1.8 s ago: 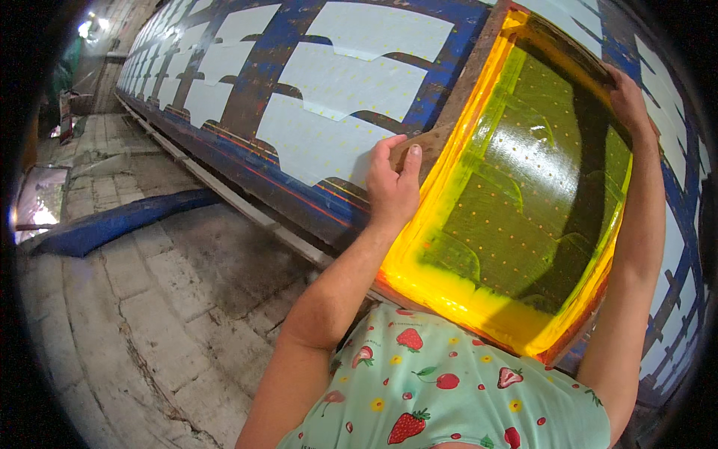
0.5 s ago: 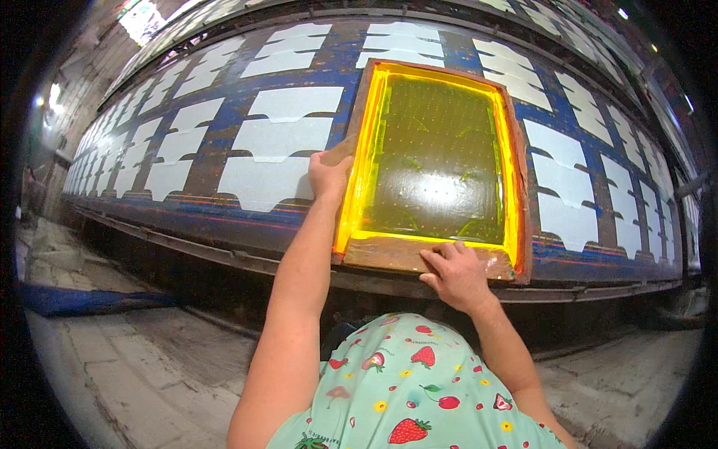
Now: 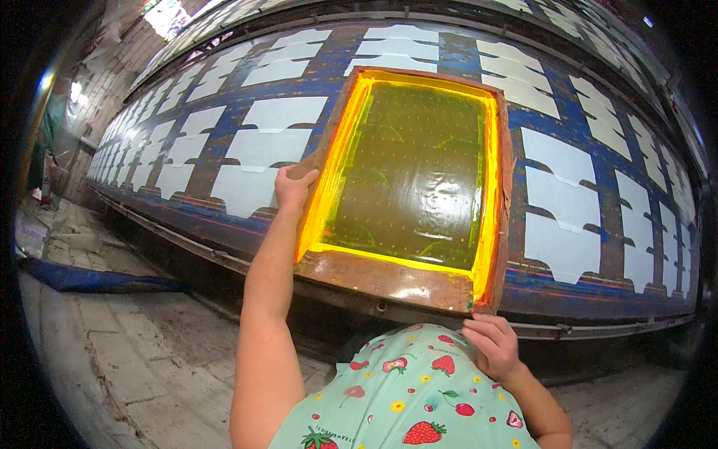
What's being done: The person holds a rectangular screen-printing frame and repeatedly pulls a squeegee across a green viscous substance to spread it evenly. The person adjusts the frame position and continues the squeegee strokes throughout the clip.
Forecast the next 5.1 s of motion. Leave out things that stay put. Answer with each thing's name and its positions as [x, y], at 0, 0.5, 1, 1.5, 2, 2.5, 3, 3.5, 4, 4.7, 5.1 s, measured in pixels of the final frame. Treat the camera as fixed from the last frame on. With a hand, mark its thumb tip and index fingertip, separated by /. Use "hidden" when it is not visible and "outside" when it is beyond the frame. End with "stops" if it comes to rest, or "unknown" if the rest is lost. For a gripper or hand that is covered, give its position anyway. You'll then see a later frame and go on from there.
wooden screen-printing frame with yellow-green mesh: [408, 180] [415, 175] [419, 173] [501, 177] [566, 209] [551, 210] [567, 209] [564, 218] [566, 211] [555, 206] [559, 211]
long wooden squeegee: [387, 281] [386, 286] [384, 285] [476, 295] [549, 312] [530, 310] [571, 295] [567, 309] [569, 205] [557, 122] [565, 150]
left hand: [316, 172]/[299, 168] [311, 178]/[296, 171] [298, 166]/[285, 157] [376, 166]/[359, 154] [470, 199]/[451, 187] [480, 198]/[462, 191] [485, 192]/[470, 189] [485, 193]/[472, 189] [482, 197]/[473, 194] [469, 209]/[461, 207] [479, 201]/[470, 200]
right hand: [469, 343]/[466, 328] [488, 275]/[503, 249] [486, 264]/[492, 250] [563, 263]/[566, 251] [607, 278]/[608, 269] [597, 304]/[609, 282] [576, 305]/[569, 290] [572, 316]/[569, 299] [573, 210]/[564, 198] [564, 124]/[553, 114] [571, 156]/[559, 147]

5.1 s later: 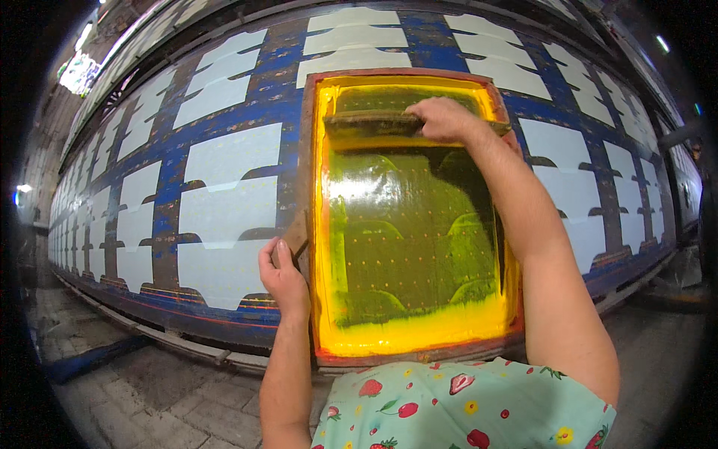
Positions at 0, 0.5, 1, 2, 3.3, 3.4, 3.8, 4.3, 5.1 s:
wooden screen-printing frame with yellow-green mesh: [412, 211] [415, 222] [420, 215] [424, 209] [579, 206] [581, 206] [584, 209] [570, 202] [576, 210]
long wooden squeegee: [417, 123] [429, 296] [423, 346] [419, 344] [570, 306] [573, 305] [579, 301] [590, 294] [589, 272]
left hand: [279, 243]/[279, 239] [295, 233]/[282, 225] [299, 230]/[276, 222] [290, 239]/[269, 233] [494, 223]/[471, 214] [500, 224]/[478, 214] [506, 221]/[483, 213] [504, 212]/[484, 212] [511, 217]/[492, 210]
right hand: [426, 130]/[409, 121] [440, 300]/[421, 286] [417, 367]/[416, 343] [514, 282]/[517, 264] [613, 249]/[614, 238] [615, 249]/[616, 238] [616, 262]/[621, 247] [600, 300]/[597, 290] [593, 277]/[589, 266]

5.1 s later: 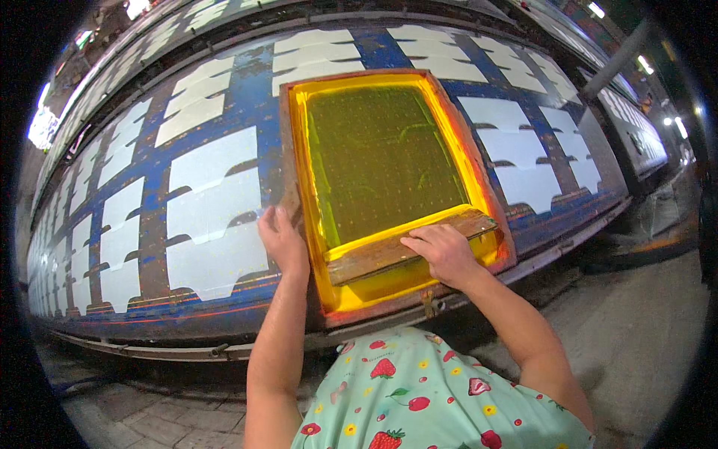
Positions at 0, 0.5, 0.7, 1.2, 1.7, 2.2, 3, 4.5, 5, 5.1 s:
wooden screen-printing frame with yellow-green mesh: [387, 182] [383, 179] [382, 177] [377, 178] [382, 179] [387, 181] [413, 160] [515, 159] [521, 155] [522, 156]
long wooden squeegee: [413, 247] [375, 125] [367, 99] [364, 87] [383, 164] [418, 270] [423, 269] [545, 236] [545, 221] [547, 225]
left hand: [279, 209]/[273, 207] [272, 221]/[271, 219] [270, 224]/[270, 223] [268, 225]/[271, 231] [271, 216]/[273, 223] [295, 211]/[273, 209] [290, 178]/[269, 173] [463, 175]/[447, 177] [468, 169]/[447, 167] [471, 168]/[451, 166]
right hand: [424, 251]/[408, 240] [381, 127]/[367, 123] [374, 101]/[357, 96] [372, 86]/[356, 81] [398, 164]/[382, 161] [424, 277]/[410, 267] [493, 210]/[493, 199] [569, 244]/[565, 234] [558, 223]/[547, 216] [560, 228]/[548, 221]

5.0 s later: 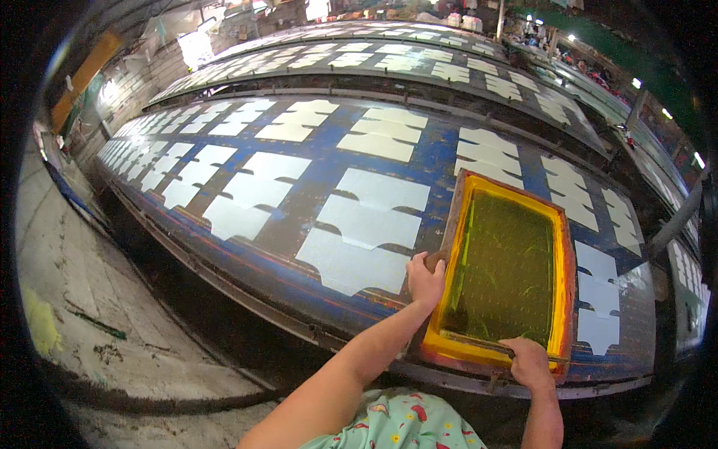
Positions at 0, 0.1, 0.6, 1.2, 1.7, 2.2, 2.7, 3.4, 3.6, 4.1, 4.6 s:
wooden screen-printing frame with yellow-green mesh: [507, 272] [506, 272] [507, 275] [502, 279] [499, 275] [503, 281] [506, 286] [488, 279] [513, 283] [507, 281] [529, 277]
long wooden squeegee: [499, 349] [500, 355] [500, 329] [510, 225] [513, 199] [513, 246] [503, 345] [505, 365] [482, 366] [481, 372] [510, 365]
left hand: [441, 262]/[424, 252] [443, 261]/[427, 252] [420, 255]/[422, 255] [409, 261]/[409, 260] [407, 263]/[405, 265] [416, 258]/[412, 262] [433, 264]/[416, 253] [414, 261]/[398, 250] [410, 260]/[394, 251] [407, 263]/[394, 253] [440, 262]/[431, 250]
right hand: [515, 359]/[504, 344] [515, 365]/[503, 351] [502, 340]/[495, 320] [512, 228]/[503, 219] [520, 203]/[509, 194] [520, 250]/[509, 238] [506, 351]/[496, 339] [516, 382]/[518, 366] [553, 355]/[560, 340] [550, 339]/[553, 329] [570, 327]/[572, 318]

